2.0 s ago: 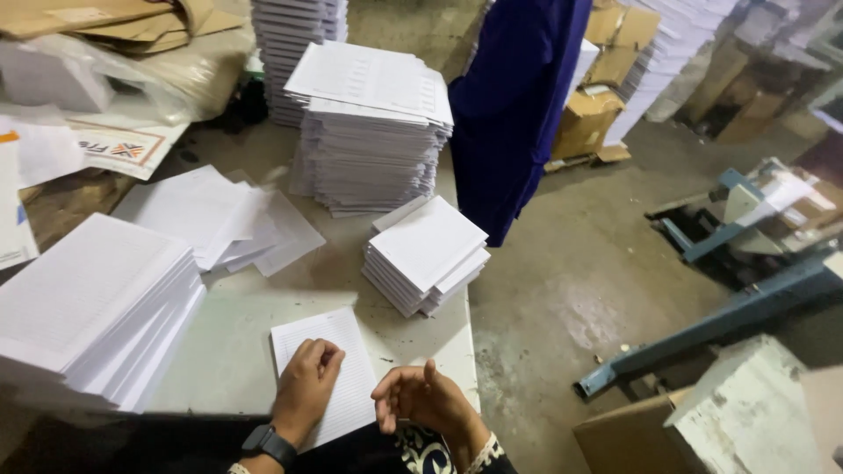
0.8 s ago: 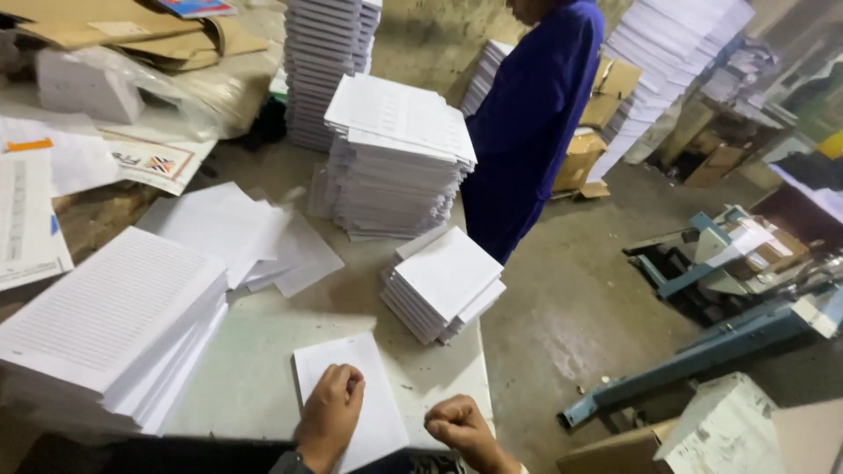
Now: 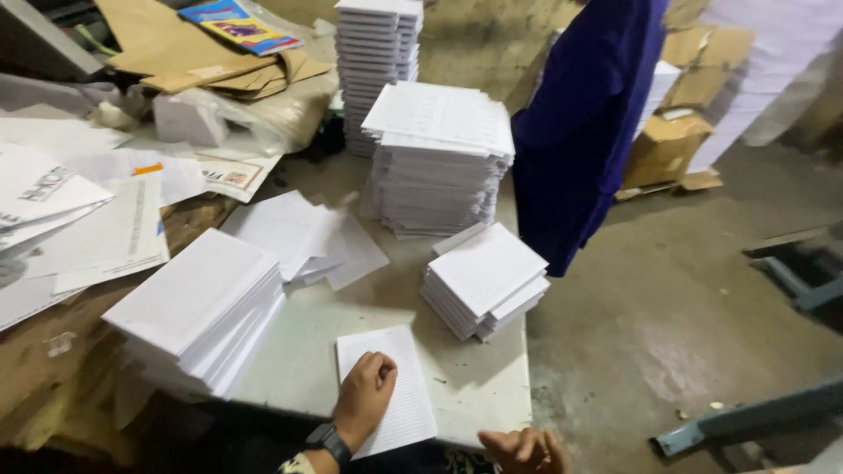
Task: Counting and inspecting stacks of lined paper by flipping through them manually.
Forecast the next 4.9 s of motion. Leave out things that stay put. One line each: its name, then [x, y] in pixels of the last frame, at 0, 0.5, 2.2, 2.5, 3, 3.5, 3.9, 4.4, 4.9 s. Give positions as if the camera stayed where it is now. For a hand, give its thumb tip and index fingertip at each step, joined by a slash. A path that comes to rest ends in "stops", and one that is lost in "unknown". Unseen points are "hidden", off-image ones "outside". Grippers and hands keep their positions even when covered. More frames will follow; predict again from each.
right hand: [551, 448]/[542, 450] [509, 427]/[519, 460] [486, 426]/[461, 408] [555, 357]/[467, 357] [540, 314]/[451, 307] [497, 371]/[427, 363] [504, 368]/[438, 352] [516, 378]/[463, 366] [450, 463]/[448, 454]

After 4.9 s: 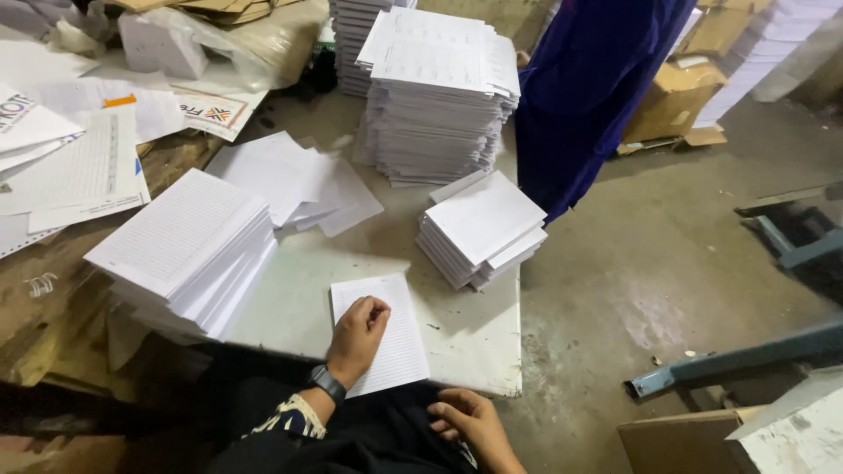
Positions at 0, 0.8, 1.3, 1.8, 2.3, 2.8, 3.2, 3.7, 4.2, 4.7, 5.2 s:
right hand: [437, 402]/[436, 393] [418, 362]/[425, 382] [415, 376]/[431, 385] [421, 381]/[431, 389] [414, 372]/[420, 349] [414, 375]/[421, 350] [415, 369]/[418, 351] [418, 367]/[433, 389] [409, 371]/[429, 385] [405, 373]/[422, 385] [407, 376]/[423, 385]

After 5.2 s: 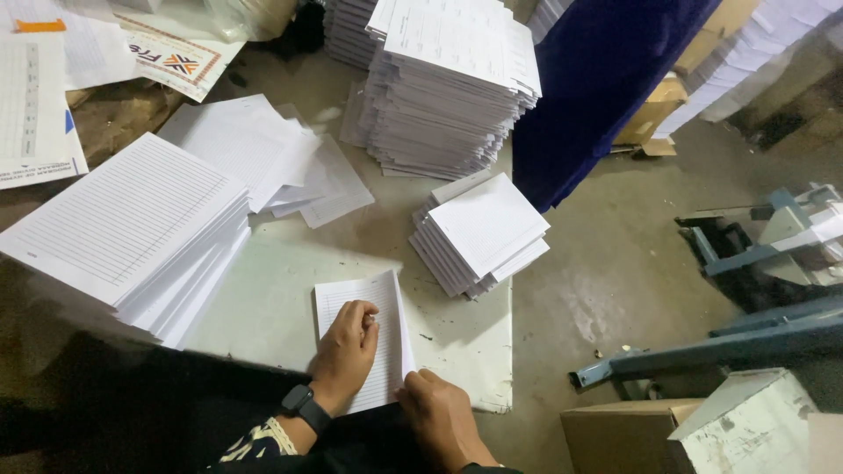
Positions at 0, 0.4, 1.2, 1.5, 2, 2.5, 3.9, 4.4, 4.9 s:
left hand: [372, 323]/[374, 315] [367, 319]/[366, 310] [361, 321]/[365, 307] [366, 318]/[365, 307] [369, 316]/[365, 308] [363, 322]/[365, 309] [363, 322]/[366, 307] [373, 317]/[364, 303] [389, 332]/[358, 294]
right hand: [401, 393]/[418, 403] [402, 392]/[420, 403] [393, 397]/[407, 404] [396, 396]/[415, 402] [397, 387]/[419, 401] [387, 399]/[410, 408] [391, 399]/[408, 407] [390, 402]/[405, 407] [392, 403]/[397, 409]

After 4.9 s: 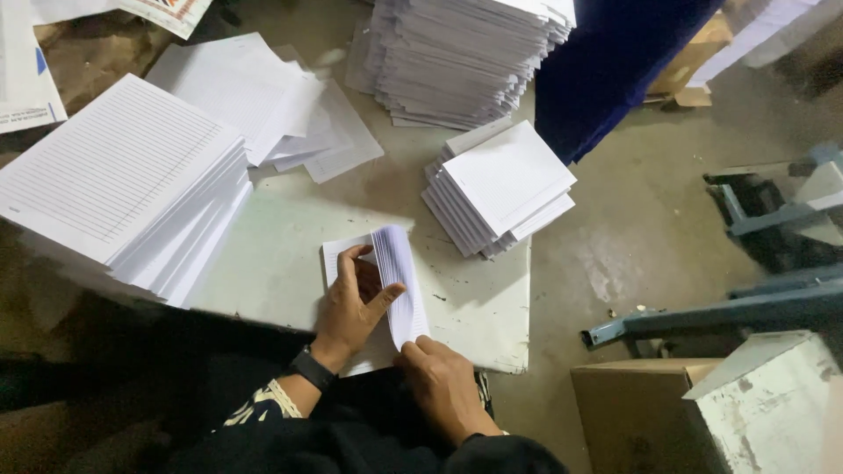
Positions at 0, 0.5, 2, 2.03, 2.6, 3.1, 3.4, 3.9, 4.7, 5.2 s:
left hand: [403, 291]/[370, 252] [395, 285]/[368, 251] [376, 276]/[377, 267] [376, 275]/[376, 267] [391, 283]/[372, 267] [389, 281]/[370, 268] [379, 279]/[359, 244] [389, 282]/[372, 268] [377, 276]/[351, 238] [388, 282]/[368, 265]

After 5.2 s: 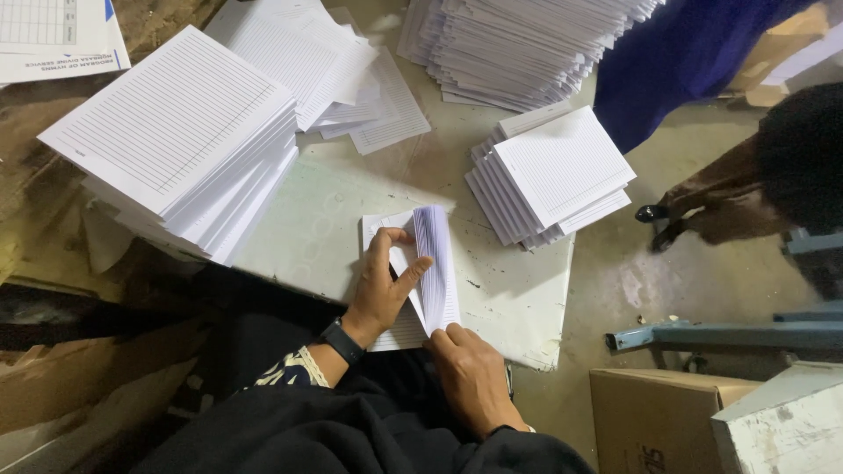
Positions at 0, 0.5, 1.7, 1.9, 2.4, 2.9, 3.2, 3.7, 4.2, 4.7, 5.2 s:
left hand: [429, 261]/[409, 241] [424, 257]/[408, 241] [423, 258]/[407, 243] [422, 257]/[407, 242] [416, 254]/[399, 225] [426, 258]/[408, 241] [423, 257]/[407, 241] [414, 255]/[401, 230] stops

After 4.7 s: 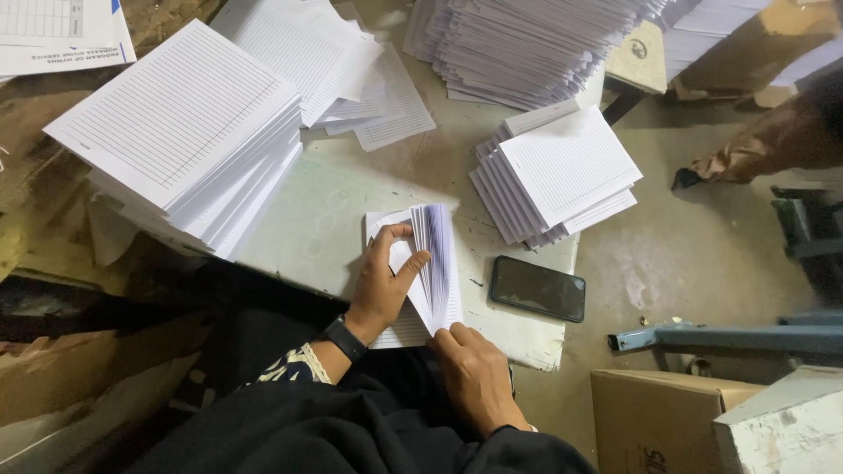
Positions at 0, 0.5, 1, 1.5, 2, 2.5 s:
black smartphone: [537, 288] [537, 288] [537, 288] [537, 286] [515, 301] [525, 308]
left hand: [426, 253]/[411, 232] [422, 252]/[409, 231] [413, 254]/[424, 239] stops
right hand: [437, 342]/[447, 355] [444, 342]/[447, 355] [432, 354]/[469, 358] [540, 322]/[547, 280] [505, 341]/[537, 291] [504, 338]/[550, 304]

